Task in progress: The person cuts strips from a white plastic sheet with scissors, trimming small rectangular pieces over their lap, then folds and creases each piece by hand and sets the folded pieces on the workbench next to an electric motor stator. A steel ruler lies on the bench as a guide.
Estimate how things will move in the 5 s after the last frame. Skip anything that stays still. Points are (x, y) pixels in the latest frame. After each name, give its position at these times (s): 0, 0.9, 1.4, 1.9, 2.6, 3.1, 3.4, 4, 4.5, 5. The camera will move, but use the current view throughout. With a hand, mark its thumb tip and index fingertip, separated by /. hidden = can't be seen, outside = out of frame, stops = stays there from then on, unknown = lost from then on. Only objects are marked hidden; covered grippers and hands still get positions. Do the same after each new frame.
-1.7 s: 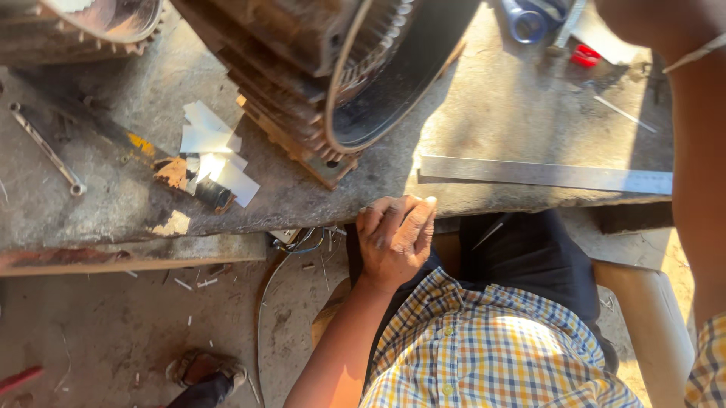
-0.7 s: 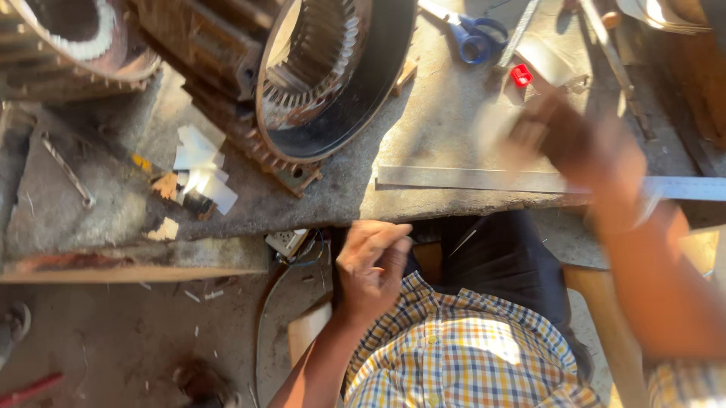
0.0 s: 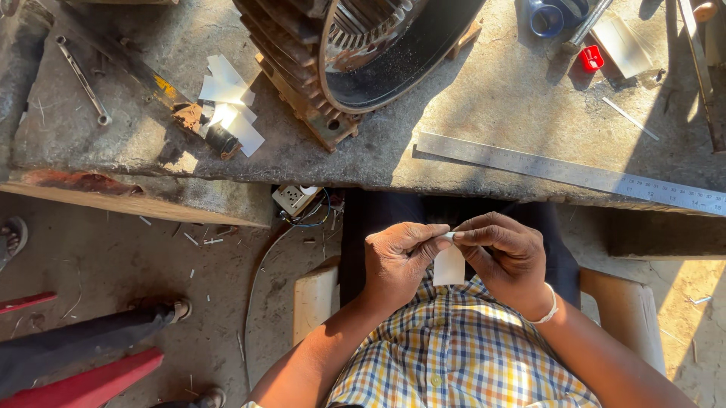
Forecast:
small white plastic piece: (449, 261) (451, 268) (450, 258) (444, 259) (448, 257) (450, 253) (495, 204) (434, 270) (443, 263) (448, 263)
left hand: (448, 242)/(444, 227) (449, 244)/(446, 236) (446, 246)/(447, 240) (443, 248)/(447, 240) (470, 233)/(473, 230) (459, 229)/(457, 225) (455, 224)/(455, 213) (447, 236)/(451, 226) (448, 244)/(445, 232) (447, 242)/(446, 232)
right hand: (459, 241)/(457, 239) (460, 246)/(458, 239) (459, 244)/(458, 238) (473, 246)/(466, 244) (472, 210)/(465, 202) (468, 204)/(466, 200) (471, 199)/(469, 195) (486, 229)/(488, 222) (462, 245)/(459, 231) (462, 245)/(458, 237)

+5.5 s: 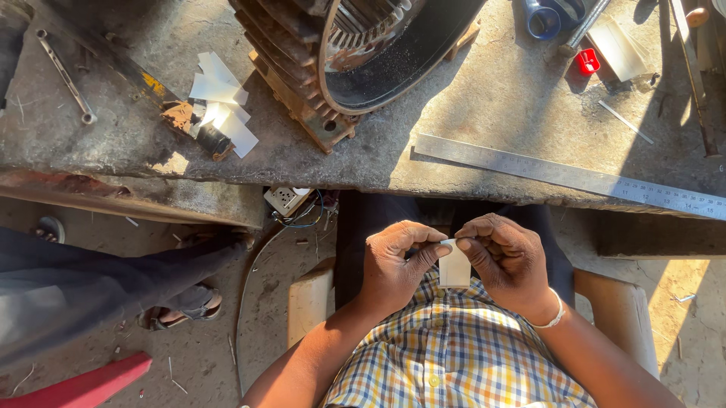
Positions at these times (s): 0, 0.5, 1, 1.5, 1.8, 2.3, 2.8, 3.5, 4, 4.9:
small white plastic piece: (454, 264) (447, 268) (443, 267) (459, 267) (465, 263) (466, 239) hidden hidden hidden (423, 205)
left hand: (447, 249)/(441, 238) (445, 256)/(448, 252) (446, 254)/(447, 251) (458, 263)/(460, 256) (461, 265)/(461, 261) (427, 229)/(430, 237) (409, 218)/(413, 206) (411, 222)/(414, 211) (412, 222)/(415, 211) (420, 222)/(423, 214)
right hand: (462, 243)/(461, 236) (467, 247)/(457, 244) (462, 250)/(456, 255) (479, 250)/(476, 248) (489, 240)/(485, 236) (475, 234)/(472, 227) outside outside outside (470, 203)/(481, 166)

